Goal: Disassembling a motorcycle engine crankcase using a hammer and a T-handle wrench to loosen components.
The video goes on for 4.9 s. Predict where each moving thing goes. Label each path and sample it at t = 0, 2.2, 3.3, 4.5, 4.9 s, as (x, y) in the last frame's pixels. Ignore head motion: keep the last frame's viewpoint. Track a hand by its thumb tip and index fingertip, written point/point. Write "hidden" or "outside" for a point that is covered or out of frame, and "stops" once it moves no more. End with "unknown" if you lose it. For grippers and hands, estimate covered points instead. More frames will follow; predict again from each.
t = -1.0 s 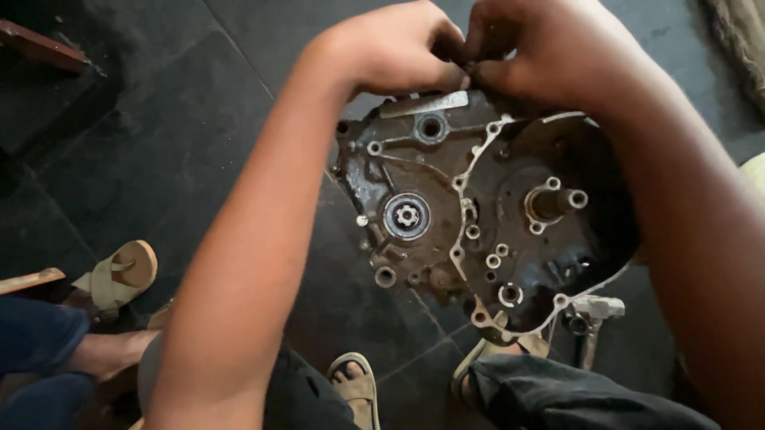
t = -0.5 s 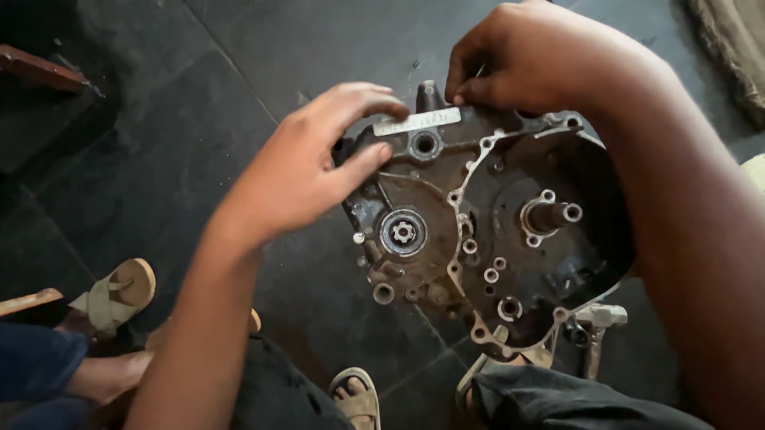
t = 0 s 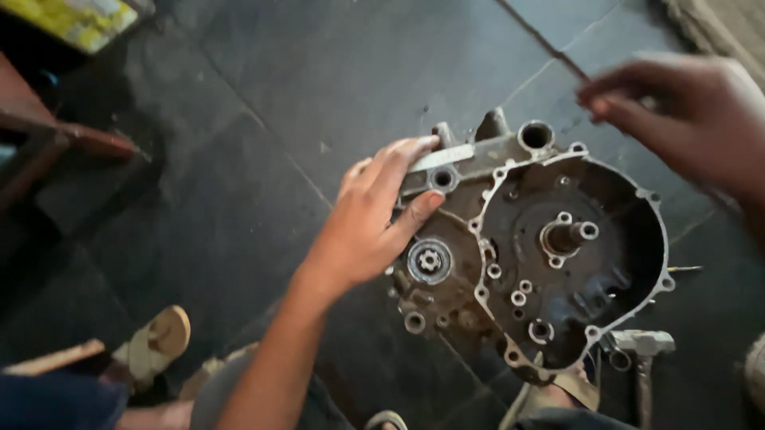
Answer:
metal T-handle wrench: hidden outside (749, 331) (612, 331) (657, 344)
left hand: (437, 196)/(429, 140) (483, 338)/(482, 314) (496, 342)/(506, 309) (486, 315)/(499, 288) (511, 357)/(509, 322)
right hand: (595, 109)/(587, 94) outside outside/(613, 403) outside/(507, 332) (511, 405)/(519, 361)

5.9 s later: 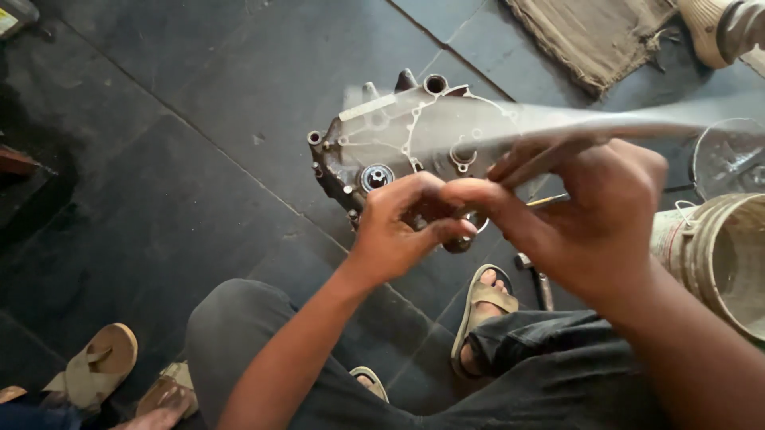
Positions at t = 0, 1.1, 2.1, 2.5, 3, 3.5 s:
metal T-handle wrench: (552, 155) (538, 171) (526, 148) (590, 166) (542, 161) (544, 179)
left hand: (464, 225)/(457, 204) (466, 215)/(469, 200) (466, 224)/(458, 204) (461, 224)/(469, 214) (466, 228)/(469, 219) (463, 231)/(473, 220)
right hand: (460, 188)/(490, 163) (493, 150)/(510, 96) (543, 112)/(558, 80) (621, 130)/(620, 119) (579, 120)/(534, 75) (680, 75)/(674, 27)

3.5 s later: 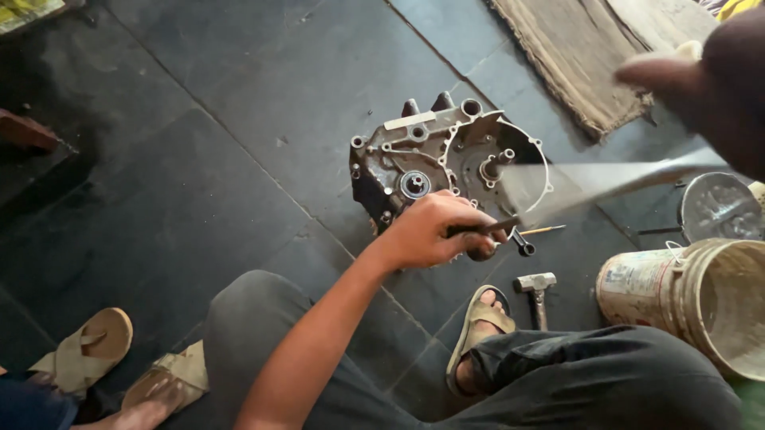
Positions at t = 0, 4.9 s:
metal T-handle wrench: (574, 201) (582, 182)
left hand: (490, 243)/(501, 233) (487, 228)/(521, 201)
right hand: (695, 122)/(694, 79) (671, 130)/(658, 109)

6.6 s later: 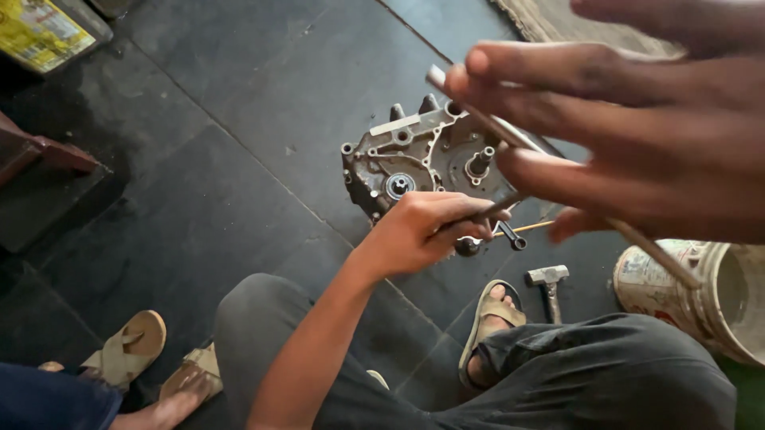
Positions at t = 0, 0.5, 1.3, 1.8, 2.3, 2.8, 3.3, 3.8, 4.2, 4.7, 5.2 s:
metal T-handle wrench: (526, 191) (527, 184) (503, 133) (545, 88) (490, 30) (484, 31) (487, 28) (494, 24) (490, 25) (490, 28) (498, 27)
left hand: (477, 230)/(498, 207) (469, 234)/(463, 215) (469, 226)/(458, 212) (465, 179)/(464, 162) (435, 105)/(441, 98) (441, 108)/(440, 99) (446, 109)/(439, 104) (450, 101)/(438, 106) (452, 95)/(439, 106) (453, 106)/(437, 107) (450, 107)/(438, 106)
right hand: (561, 229)/(522, 160) (524, 197)/(552, 140) (497, 119)/(518, 25) (571, 56)/(563, 44) (496, 16)/outside (482, 20)/(480, 7) outside outside outside outside outside

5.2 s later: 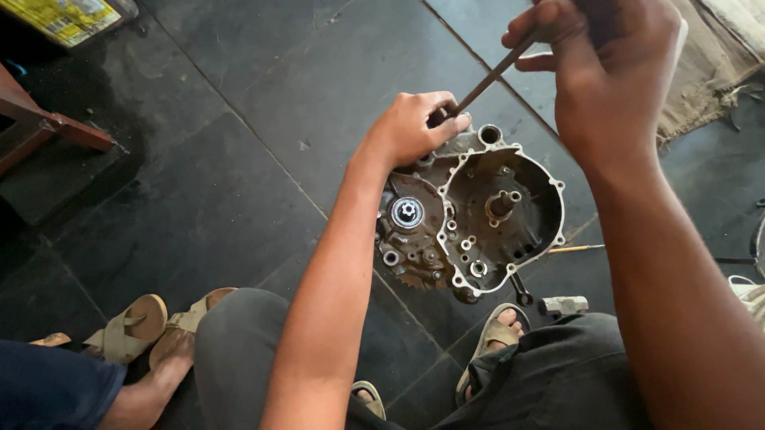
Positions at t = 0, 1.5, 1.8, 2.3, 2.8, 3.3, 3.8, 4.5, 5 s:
metal T-handle wrench: (526, 43) (491, 32) (494, 5) (476, 17) (489, 35) (481, 19) (494, 6) (487, 2) outside
left hand: (466, 122)/(456, 116) (460, 121)/(462, 109) (456, 122)/(465, 104) (450, 120)/(459, 107) (466, 117)/(455, 101) (456, 114)/(453, 101) (451, 113)/(465, 107) (456, 110)/(458, 107) (449, 108)/(453, 107)
right hand: outside/(535, 8) (468, 24)/outside (486, 33)/(472, 17) (484, 38)/outside (462, 52)/(480, 31) (477, 36)/(476, 26) (474, 21)/outside (473, 20)/outside (477, 8)/outside

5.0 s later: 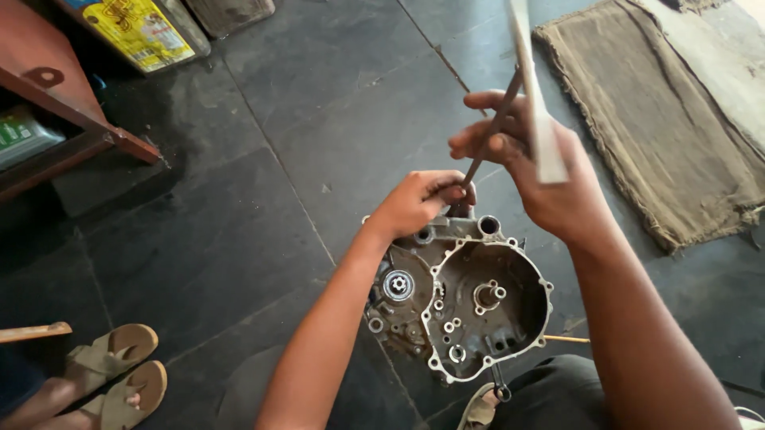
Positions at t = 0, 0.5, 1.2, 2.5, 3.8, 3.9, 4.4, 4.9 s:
metal T-handle wrench: (501, 113) (482, 110) (499, 118) (495, 126) (488, 131) (472, 120) (501, 126) (496, 119)
right hand: (490, 139)/(475, 111) (474, 144)/(471, 93) (479, 142)/(467, 121) (470, 144)/(470, 134) (470, 137)/(477, 125) (478, 135)/(467, 94) (473, 133)/(476, 124) (473, 138)/(487, 132)

